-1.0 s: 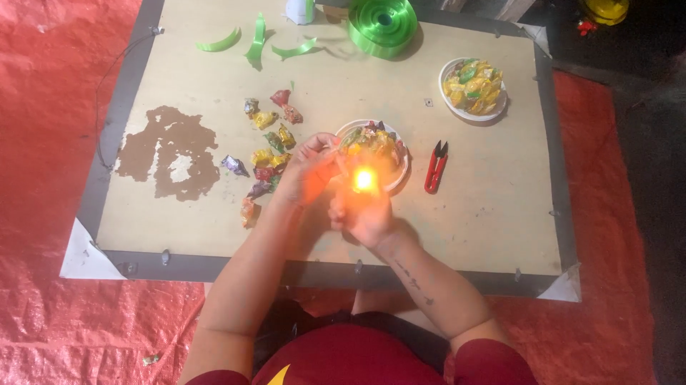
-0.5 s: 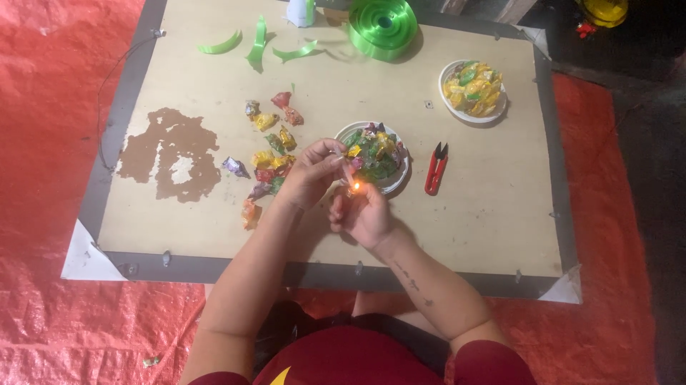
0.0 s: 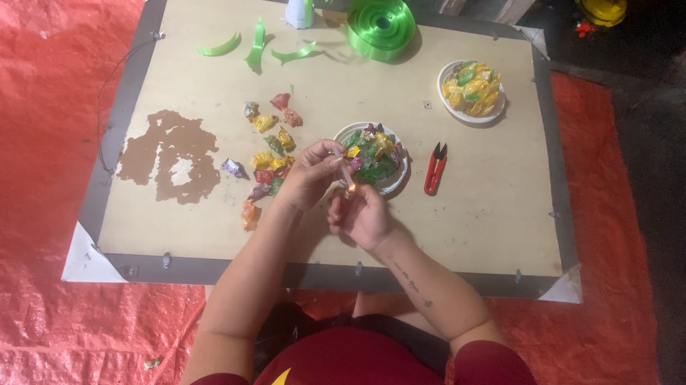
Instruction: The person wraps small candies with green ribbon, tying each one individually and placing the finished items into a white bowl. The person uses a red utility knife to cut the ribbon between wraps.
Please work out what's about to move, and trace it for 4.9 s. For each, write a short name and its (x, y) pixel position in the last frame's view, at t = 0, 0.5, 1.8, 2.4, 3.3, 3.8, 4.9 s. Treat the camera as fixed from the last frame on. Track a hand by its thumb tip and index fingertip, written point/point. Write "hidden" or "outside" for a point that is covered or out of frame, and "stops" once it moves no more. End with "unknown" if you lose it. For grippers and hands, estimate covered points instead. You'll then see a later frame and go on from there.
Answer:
red lighter: (343, 206) (342, 205) (439, 223) stops
orange wrapped candy: hidden hidden (366, 229) (369, 191) (366, 175) stops
left hand: (341, 162)/(343, 149) (334, 155)/(336, 142) (334, 159)/(336, 146) (338, 164)/(340, 147) (341, 161)/(341, 154) (348, 165)/(347, 153) (357, 171)/(354, 164)
right hand: (352, 186)/(336, 201) (366, 175)/(332, 207) (363, 231)/(362, 221) (363, 196)/(367, 183) (359, 183)/(370, 166) (358, 186)/(367, 172) (361, 184)/(368, 173)

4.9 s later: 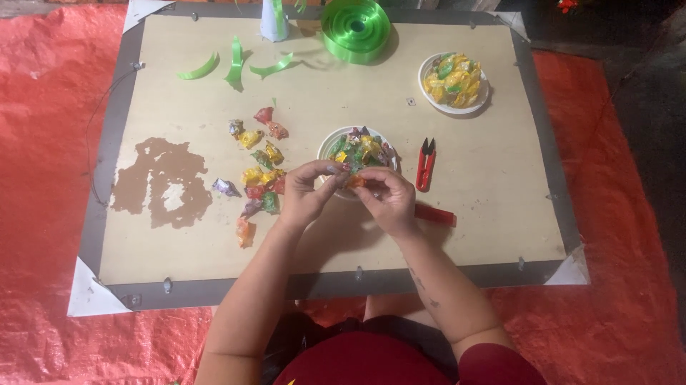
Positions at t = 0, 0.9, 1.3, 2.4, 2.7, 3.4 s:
translucent glue stick: (339, 174) (316, 152) (320, 151) (304, 149) stops
orange wrapped candy: (357, 182) (374, 181) (369, 182) stops
left hand: (347, 176)/(343, 169) (315, 148)/(313, 144) (320, 150)/(318, 145) (295, 142)/(293, 141) (300, 143)/(299, 140) (301, 141)/(300, 139)
right hand: (353, 187)/(359, 176) (374, 186)/(373, 176) (372, 181)/(368, 179) (395, 170)/(402, 166) (411, 179)/(403, 170) (378, 196)/(378, 193)

